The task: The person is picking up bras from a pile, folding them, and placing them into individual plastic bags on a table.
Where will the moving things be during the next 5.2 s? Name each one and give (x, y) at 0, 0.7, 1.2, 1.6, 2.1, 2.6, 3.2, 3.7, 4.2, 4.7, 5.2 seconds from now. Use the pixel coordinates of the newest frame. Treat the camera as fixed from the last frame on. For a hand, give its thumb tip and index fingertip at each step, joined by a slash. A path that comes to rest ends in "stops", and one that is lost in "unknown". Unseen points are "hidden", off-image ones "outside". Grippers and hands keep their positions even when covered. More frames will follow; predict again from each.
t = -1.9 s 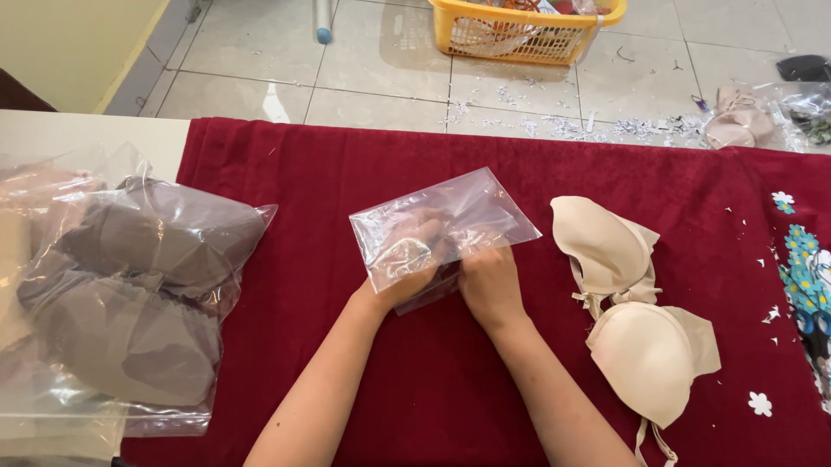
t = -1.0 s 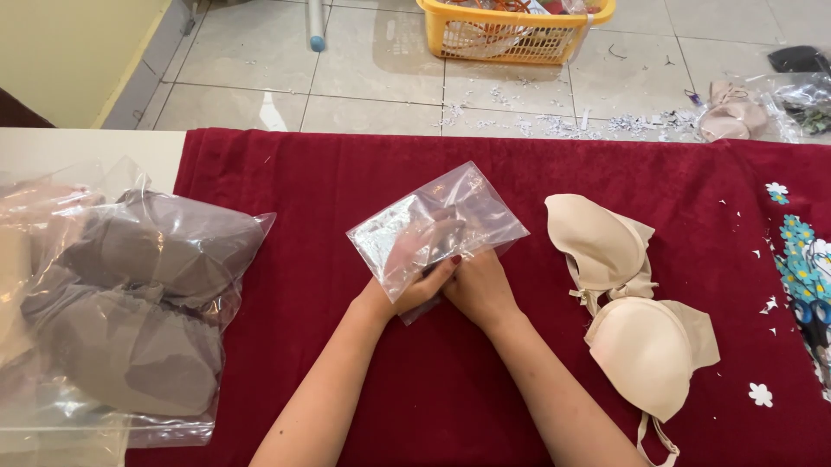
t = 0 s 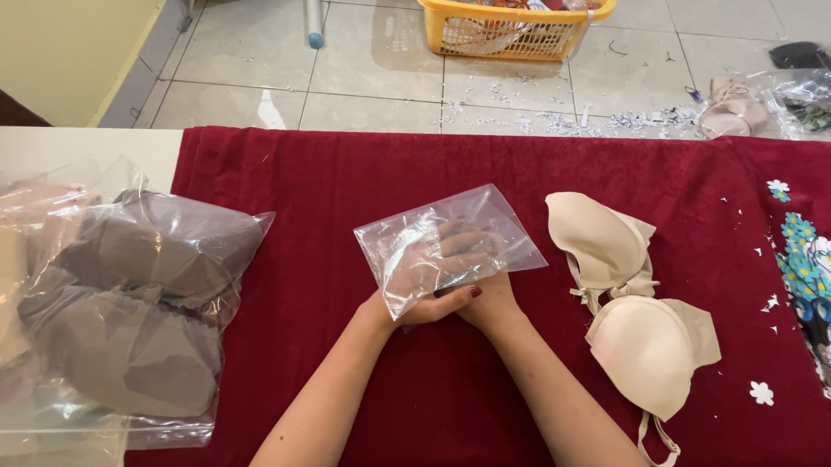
clear plastic zip bag: (445, 249) (428, 237) (426, 237) (421, 242) (412, 233) (415, 243) (422, 256) (413, 242) (407, 244) (404, 243) (407, 237)
beige padded bra: (625, 296) (625, 296) (625, 296) (625, 296) (625, 296) (625, 296) (610, 292) (602, 301) (579, 310) (571, 312) (568, 302)
left hand: (482, 293)/(495, 262) (419, 233)/(414, 199) (449, 255)/(435, 207) (427, 236)/(404, 190) (409, 226)/(388, 200) (460, 257)/(445, 223) (495, 317)/(470, 237) (463, 263)/(474, 252) (456, 253)/(464, 239) (461, 254)/(466, 230) (453, 244)/(472, 228)
right hand: (438, 260)/(450, 249) (437, 259)/(458, 233) (421, 282)/(437, 221) (421, 298)/(431, 231) (516, 233)/(519, 236) (587, 231)/(642, 221) (593, 229)/(611, 211) (604, 232)/(591, 216) (536, 254)/(544, 246) (517, 262)/(525, 246) (523, 243)/(533, 231)

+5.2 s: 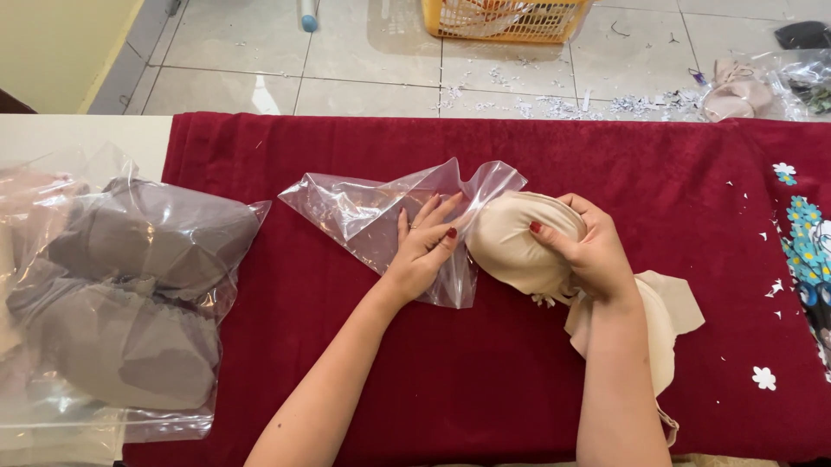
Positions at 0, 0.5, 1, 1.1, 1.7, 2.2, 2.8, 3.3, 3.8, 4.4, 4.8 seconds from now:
clear plastic zip bag: (409, 224) (409, 228) (416, 226) (416, 226) (490, 166) (499, 177) (482, 174) (474, 177) (462, 176) (371, 156) (405, 166)
beige padded bra: (575, 289) (570, 293) (562, 300) (561, 300) (565, 285) (554, 279) (545, 277) (534, 270) (522, 261) (467, 216) (478, 229)
left hand: (457, 231)/(475, 215) (455, 230)/(477, 213) (471, 247)/(491, 222) (471, 248)/(491, 224) (449, 232)/(448, 193) (454, 225)/(399, 191) (443, 224)/(392, 191) (465, 238)/(405, 190) (466, 237)/(411, 188) (409, 203)/(347, 178) (435, 216)/(376, 171)
right hand: (528, 230)/(539, 217) (516, 236)/(525, 223) (497, 248)/(503, 222) (498, 246)/(507, 217) (535, 206)/(554, 203) (533, 202)/(550, 196) (511, 228)/(531, 214) (491, 228)/(552, 188) (489, 220)/(554, 189) (505, 245)/(537, 209) (511, 256)/(502, 224)

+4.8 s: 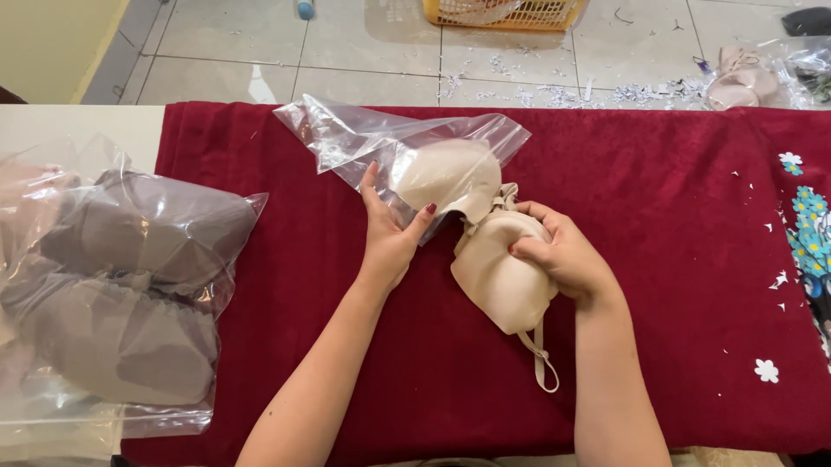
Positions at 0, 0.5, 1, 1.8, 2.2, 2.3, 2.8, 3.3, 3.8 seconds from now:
clear plastic zip bag: (405, 157) (428, 163) (447, 168) (453, 166) (462, 176) (468, 182) (474, 189) (485, 197) (504, 206)
beige padded bra: (480, 221) (480, 226) (477, 223) (475, 212) (475, 199) (477, 195) (481, 189) (483, 187) (495, 179)
left hand: (436, 207)/(376, 162) (443, 220)/(387, 165) (463, 239)/(396, 167) (465, 246)/(406, 171) (477, 267)/(422, 174) (480, 280)/(433, 180) (494, 296)/(460, 186) (492, 273)/(430, 184) (497, 277)/(441, 187)
right hand: (513, 248)/(504, 216) (527, 257)/(502, 201) (512, 258)/(494, 211) (497, 228)/(506, 209) (512, 207)/(531, 179) (515, 202)/(537, 176) (520, 198)/(542, 173) (502, 220)/(549, 177) (510, 200)/(557, 168)

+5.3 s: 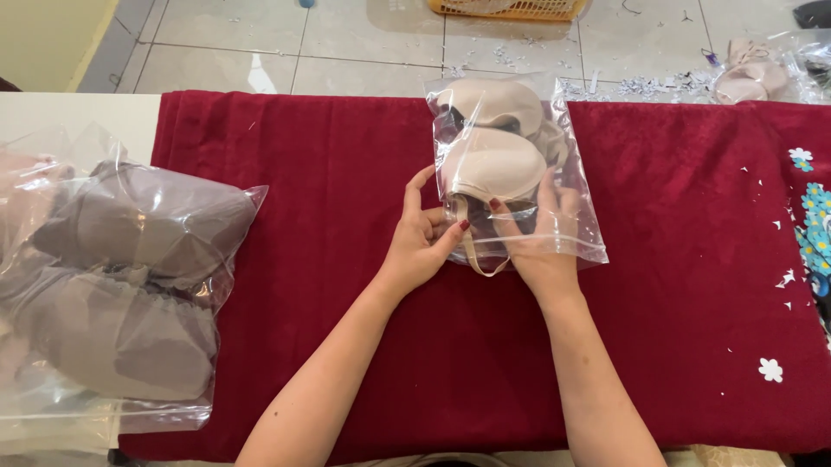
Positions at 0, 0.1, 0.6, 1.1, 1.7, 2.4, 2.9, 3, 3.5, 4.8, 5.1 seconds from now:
clear plastic zip bag: (513, 173) (510, 170) (509, 165) (508, 168) (510, 171) (507, 170) (504, 170) (505, 170) (490, 168) stops
left hand: (463, 227)/(432, 169) (461, 222)/(430, 168) (463, 223)/(439, 174) (466, 235)/(443, 178) (466, 237)/(441, 177) (462, 237)/(432, 170) (458, 236)/(433, 172) (457, 235)/(435, 172) (417, 202)/(409, 176) (435, 236)/(420, 161) (423, 222)/(415, 167)
right hand: (491, 200)/(550, 164) (482, 203)/(548, 161) (501, 214)/(552, 155) (503, 231)/(554, 157) (518, 220)/(543, 167) (535, 193)/(570, 171) (527, 213)/(559, 162) (523, 211)/(558, 163) (424, 255)/(434, 240) (519, 259)/(527, 239) (548, 247)/(543, 247)

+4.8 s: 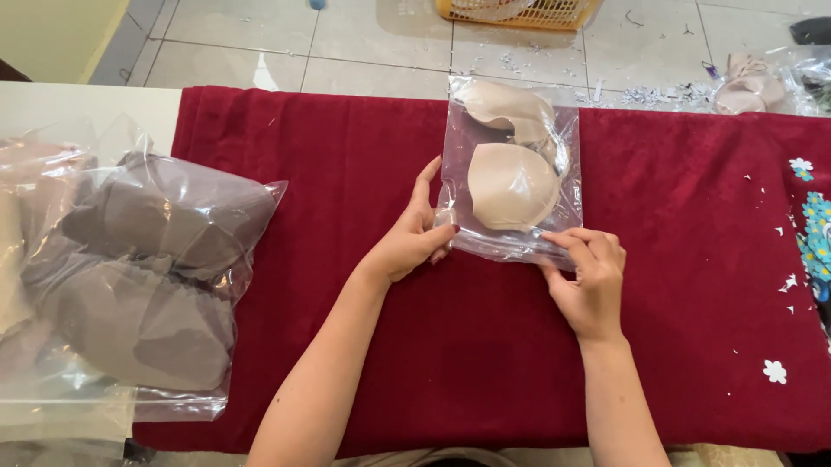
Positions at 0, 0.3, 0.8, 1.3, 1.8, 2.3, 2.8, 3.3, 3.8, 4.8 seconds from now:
left hand: (453, 234)/(439, 161) (440, 221)/(432, 167) (439, 222)/(431, 169) (432, 210)/(427, 168) (435, 217)/(430, 173) (438, 225)/(437, 175) (441, 227)/(440, 175) (443, 229)/(442, 174) (450, 241)/(451, 181) (458, 250)/(455, 174)
right hand: (532, 259)/(542, 239) (561, 248)/(558, 247) (572, 247)/(563, 250) (577, 245)/(571, 253) (577, 242)/(575, 254) (560, 247)/(557, 255) (555, 248)/(552, 253) (559, 252)/(553, 258) (549, 256)/(541, 260) (542, 254)/(536, 263)

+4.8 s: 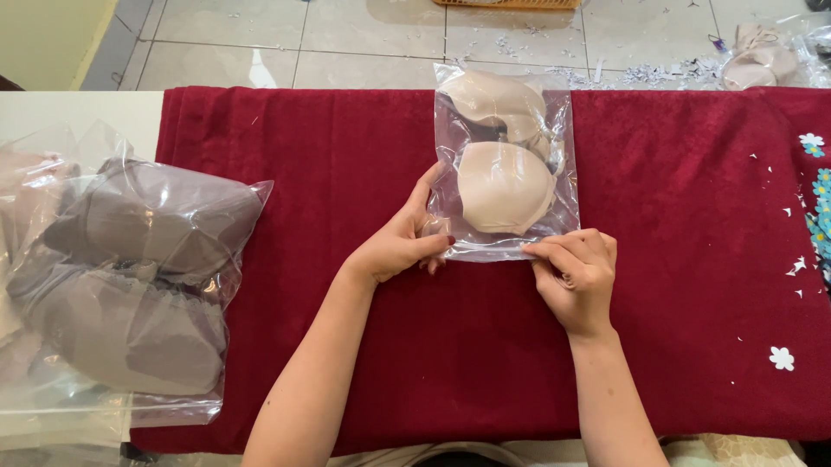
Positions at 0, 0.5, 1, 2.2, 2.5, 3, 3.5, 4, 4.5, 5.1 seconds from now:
clear plastic zip bag: (504, 165) (504, 167) (500, 186) (499, 236) (501, 236) (499, 236) (502, 237) (501, 236) (499, 229) (491, 237)
beige padded bra: (504, 147) (505, 147) (502, 168) (493, 217) (495, 218) (494, 217) (494, 217) (495, 218) (490, 214) (483, 221)
left hand: (448, 245)/(443, 167) (447, 244)/(446, 174) (437, 206)/(431, 165) (470, 227)/(472, 178) (471, 223)/(472, 181) (474, 225)/(470, 183) (473, 225)/(469, 184) (473, 227)/(469, 187) (468, 244)/(432, 200) (387, 295)/(384, 251)
right hand: (536, 245)/(529, 256) (529, 251)/(524, 257) (525, 277)/(521, 287) (441, 314)/(457, 251) (448, 317)/(462, 246) (460, 187)/(477, 138) (460, 191)/(471, 146) (458, 191)/(472, 146) (468, 188)/(484, 142) (550, 157)/(579, 138)

